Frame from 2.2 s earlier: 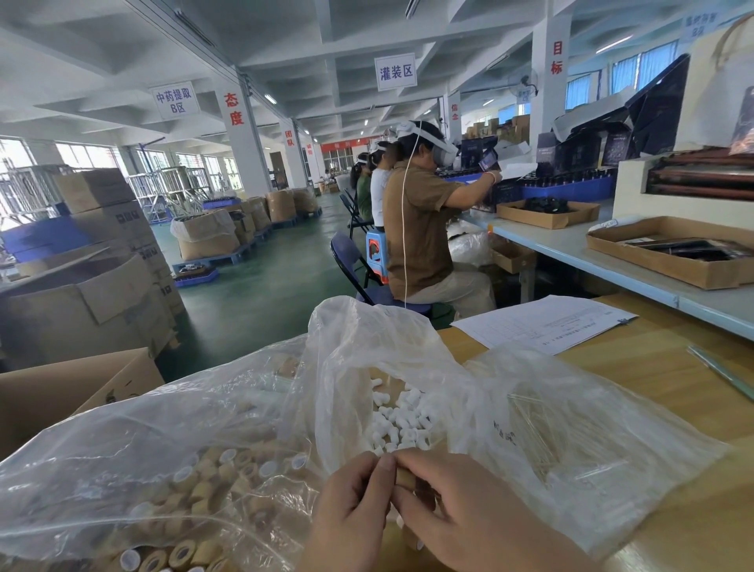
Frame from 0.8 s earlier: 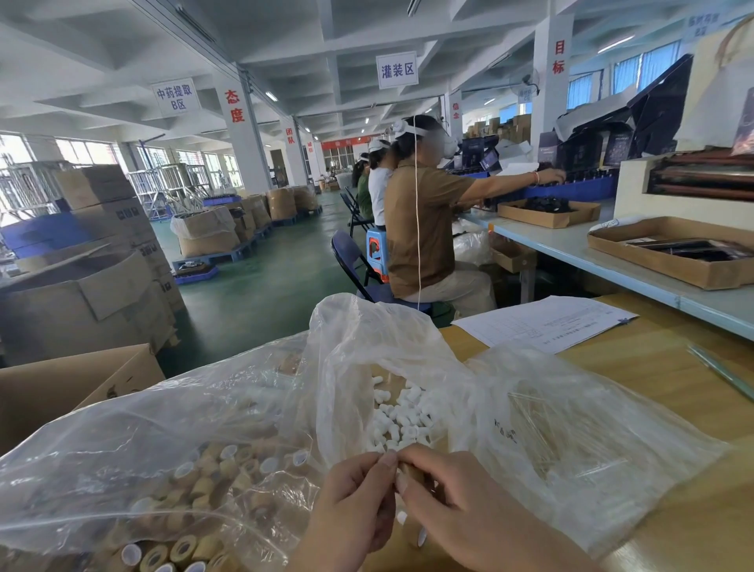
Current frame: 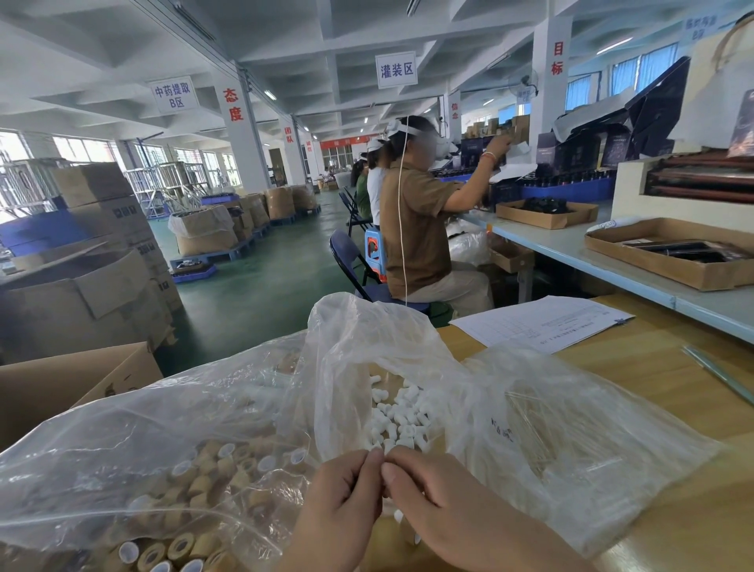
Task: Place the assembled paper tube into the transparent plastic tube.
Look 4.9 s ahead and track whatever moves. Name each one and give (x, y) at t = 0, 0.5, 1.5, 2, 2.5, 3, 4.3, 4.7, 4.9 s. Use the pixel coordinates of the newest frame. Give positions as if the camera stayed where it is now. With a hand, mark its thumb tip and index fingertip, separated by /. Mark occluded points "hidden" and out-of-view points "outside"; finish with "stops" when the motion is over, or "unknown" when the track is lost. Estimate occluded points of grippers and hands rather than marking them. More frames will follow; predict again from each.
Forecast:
dropper with tan collar and white bulb: (392, 475) (385, 477) (384, 486) (373, 526) stops
clear pipette tube: hidden hidden hidden hidden hidden hidden (553, 359) (512, 374) (510, 373)
left hand: (376, 450)/(376, 505) (371, 449)/(363, 500) (270, 446)/(270, 484) (274, 499)/(264, 435) (264, 480)/(252, 458) (256, 485)/(247, 470) (278, 431)/(283, 417) (400, 464)/(404, 438) (402, 475)/(395, 457)
right hand: (378, 466)/(389, 498) (378, 470)/(374, 486) (410, 475)/(415, 493) (524, 395)/(512, 386) (527, 421)/(530, 412) (531, 372)/(528, 368) (529, 363)/(539, 390) (498, 368)/(518, 411) (501, 374)/(515, 416)

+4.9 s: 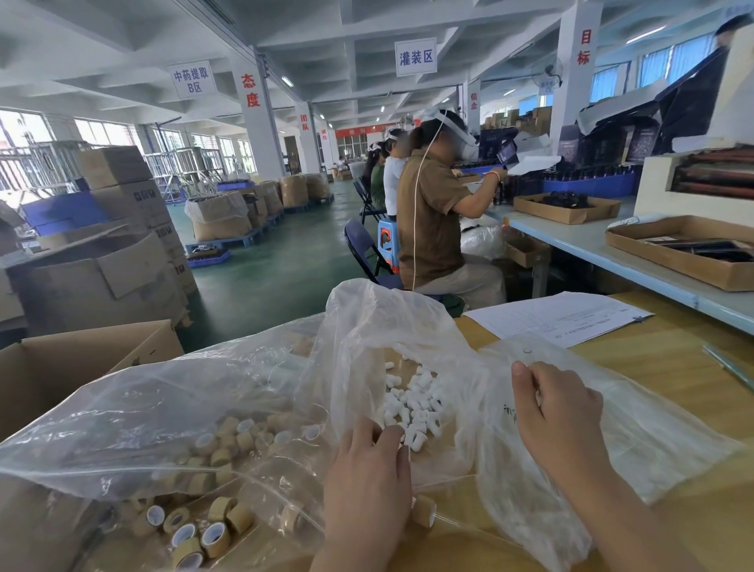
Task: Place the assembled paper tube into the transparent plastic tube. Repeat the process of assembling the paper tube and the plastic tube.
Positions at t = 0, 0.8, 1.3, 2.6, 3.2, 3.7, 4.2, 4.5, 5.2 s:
tan tube collar with white lining: hidden hidden (370, 470) hidden hidden hidden hidden hidden (363, 434)
clear pipette tube: (527, 362) (503, 367) (430, 436) (415, 442) stops
left hand: (415, 456)/(409, 440) (403, 432)/(400, 432) (375, 427)/(385, 431) (396, 432)/(404, 433) (395, 436)/(404, 432) (399, 431)/(400, 432) (396, 441)/(403, 437) (396, 434)/(403, 440) (362, 429)/(371, 397)
right hand: (517, 364)/(530, 404) (491, 371)/(510, 413) (431, 428)/(435, 450) (420, 444)/(437, 468) (418, 439)/(410, 471) (418, 442)/(400, 468) (420, 444)/(408, 473) (415, 441)/(399, 466) (417, 441)/(407, 454)

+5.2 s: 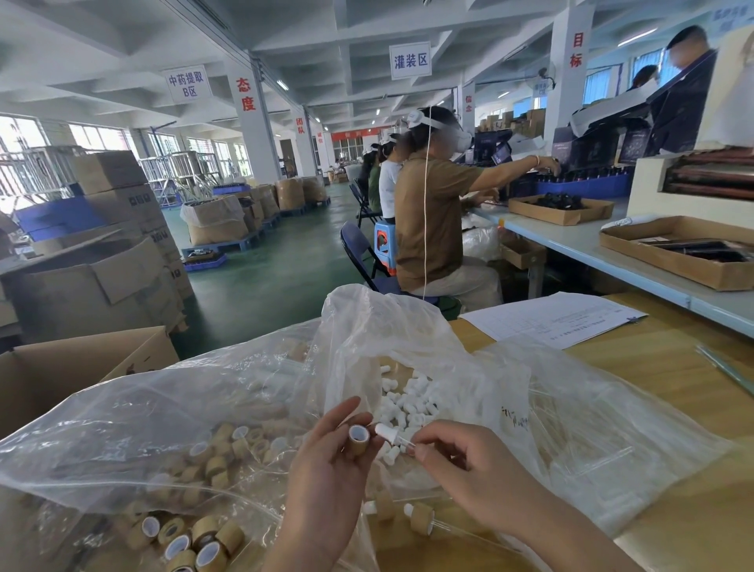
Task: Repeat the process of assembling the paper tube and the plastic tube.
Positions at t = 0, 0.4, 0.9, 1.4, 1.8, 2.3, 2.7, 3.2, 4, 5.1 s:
tan tube collar with white lining: (358, 439) (367, 437) (381, 445) (389, 450) (390, 446) (414, 456) (416, 461) (418, 454) (407, 454) (398, 454)
clear pipette tube: (408, 443) (407, 452) (408, 454) (416, 456) hidden hidden hidden hidden hidden hidden
left hand: (357, 434)/(366, 402) (372, 430)/(371, 412) (393, 445)/(390, 426) (402, 447)/(397, 423) (374, 429)/(388, 410) (397, 431)/(394, 452) (405, 432)/(418, 485) (404, 438)/(406, 483) (395, 427)/(405, 483) (382, 422)/(393, 483)
right hand: (413, 446)/(402, 458) (409, 454)/(401, 466) (410, 458)/(428, 487) (409, 453)/(400, 429) (399, 468)/(385, 412) (402, 474)/(393, 434) (403, 472)/(420, 470) (405, 464)/(413, 476) (402, 447)/(389, 459) (397, 446)/(390, 458)

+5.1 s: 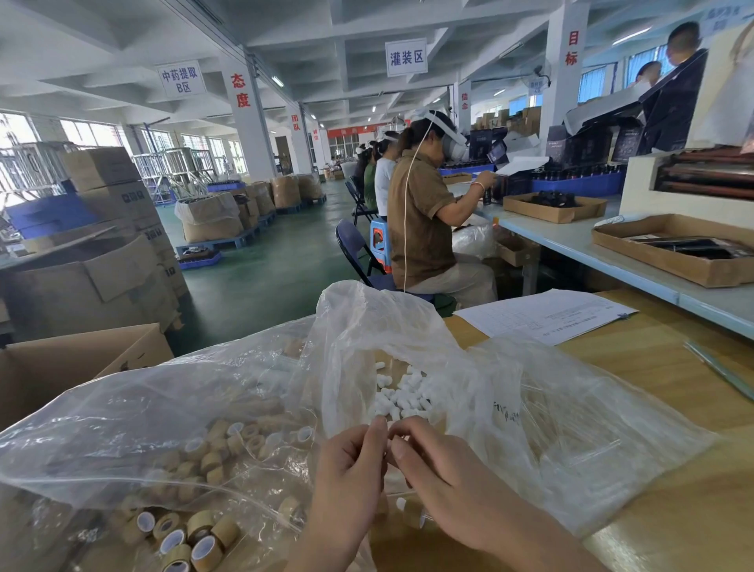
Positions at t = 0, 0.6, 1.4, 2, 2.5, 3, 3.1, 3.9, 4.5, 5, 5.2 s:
tan tube collar with white lining: (391, 448) (379, 436) (385, 446) (368, 493) (368, 493) (368, 493) (368, 493) (368, 493) hidden hidden hidden
white rubber bulb: hidden hidden (370, 446) (355, 494) (355, 494) (355, 494) (355, 494) hidden hidden hidden hidden
white rubber bulb: hidden hidden hidden hidden hidden hidden hidden hidden (380, 448) (355, 443) (351, 439)
clear pipette tube: hidden hidden hidden hidden hidden hidden hidden (427, 419) (430, 425) (442, 408) (425, 405)
left hand: (376, 417)/(386, 476) (362, 417)/(365, 463) (342, 410)/(359, 465) (283, 450)/(263, 405) (271, 448)/(236, 401) (259, 469)/(232, 457) (259, 468)/(230, 460) (354, 419)/(346, 449) (390, 439)/(378, 432) (358, 436)/(354, 447) (354, 437)/(354, 451)
right hand: (390, 439)/(383, 452) (414, 432)/(440, 467) (419, 434)/(447, 464) (493, 367)/(496, 399) (535, 415)/(545, 424) (534, 391)/(537, 390) (535, 379)/(539, 377) (420, 422)/(419, 396) (421, 423)/(426, 418) (429, 409)/(419, 406) (423, 411)/(410, 415)

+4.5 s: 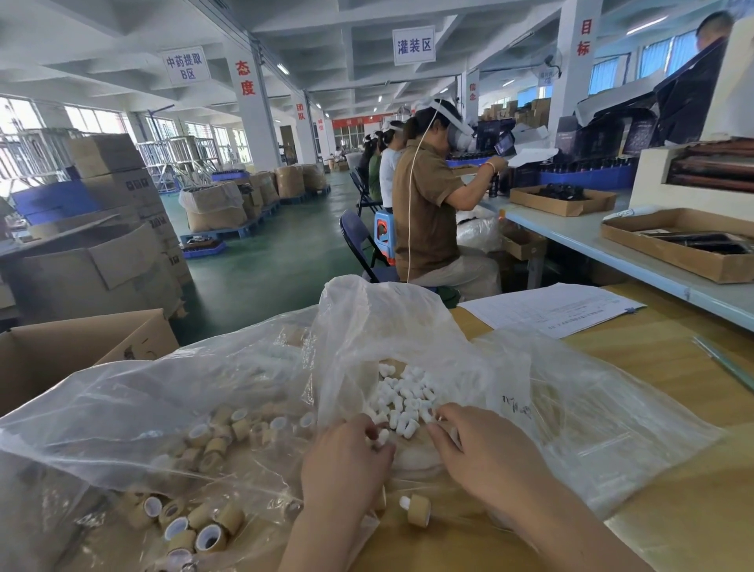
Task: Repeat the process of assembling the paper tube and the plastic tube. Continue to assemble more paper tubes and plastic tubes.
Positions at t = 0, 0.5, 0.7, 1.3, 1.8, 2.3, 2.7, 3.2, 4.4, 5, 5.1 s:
tan tube collar with white lining: hidden (342, 441) (339, 440) hidden hidden hidden (366, 443) (364, 442) (363, 441) (353, 420) (352, 411)
white rubber bulb: (382, 438) (356, 432) (353, 428) (379, 417) (386, 418) (381, 423) (384, 428) (381, 424) (381, 427) (382, 417) (381, 408)
clear pipette tube: (432, 415) (445, 399) (428, 395) (399, 422) (401, 424) (403, 433) (406, 439) (403, 434) (398, 435) (406, 420) (401, 425)
left hand: (392, 429)/(379, 422) (359, 425)/(356, 436) (356, 426)/(356, 440) (380, 419)/(397, 420) (381, 412)/(392, 431) (388, 419)/(397, 429) (392, 429)/(397, 432) (392, 427)/(396, 443) (399, 434)/(391, 450) (347, 414)/(375, 404) (352, 404)/(372, 400)
right hand: (424, 413)/(428, 408) (432, 399)/(422, 396) (427, 401)/(413, 405) (406, 428)/(405, 441) (408, 427)/(428, 455) (406, 435)/(428, 470) (409, 438)/(427, 466) (406, 438)/(413, 449) (401, 441)/(413, 470) (404, 427)/(403, 428) (402, 435)/(397, 440)

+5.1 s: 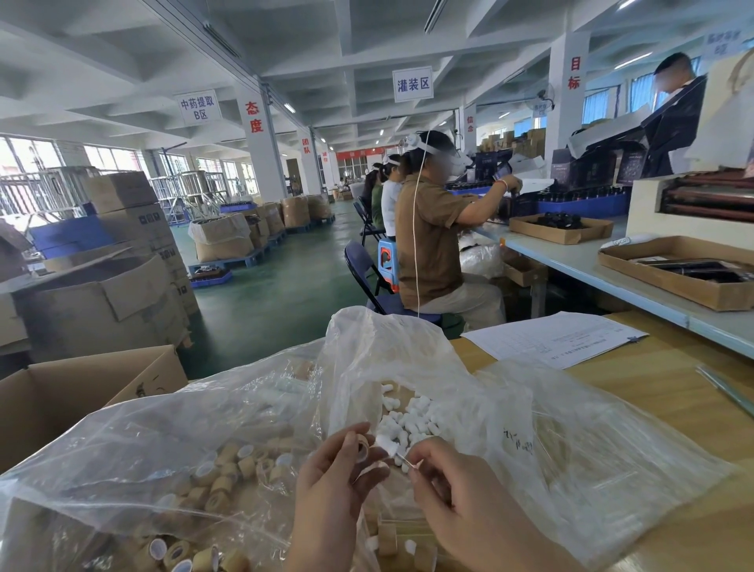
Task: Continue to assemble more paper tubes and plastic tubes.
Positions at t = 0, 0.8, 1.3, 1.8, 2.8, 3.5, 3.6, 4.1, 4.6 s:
tan tube collar with white lining: (358, 447) (388, 451) (395, 458) (386, 465) hidden (397, 474) (395, 474) hidden hidden
white rubber bulb: (386, 445) (400, 458) hidden hidden hidden hidden hidden hidden hidden
left hand: (358, 440)/(377, 436) (377, 450)/(396, 431) (382, 446)/(398, 440) (374, 441)/(376, 489) (420, 478)/(399, 513) (397, 450)/(393, 502) (385, 446)/(386, 497) (398, 451)/(396, 506) (399, 457)/(381, 505)
right hand: (407, 472)/(403, 477) (407, 469)/(394, 459) (409, 472)/(402, 462) (403, 474)/(387, 434) (404, 471)/(413, 497) (395, 475)/(384, 473) (392, 482)/(375, 462) (395, 477)/(384, 479) (400, 467)/(402, 495)

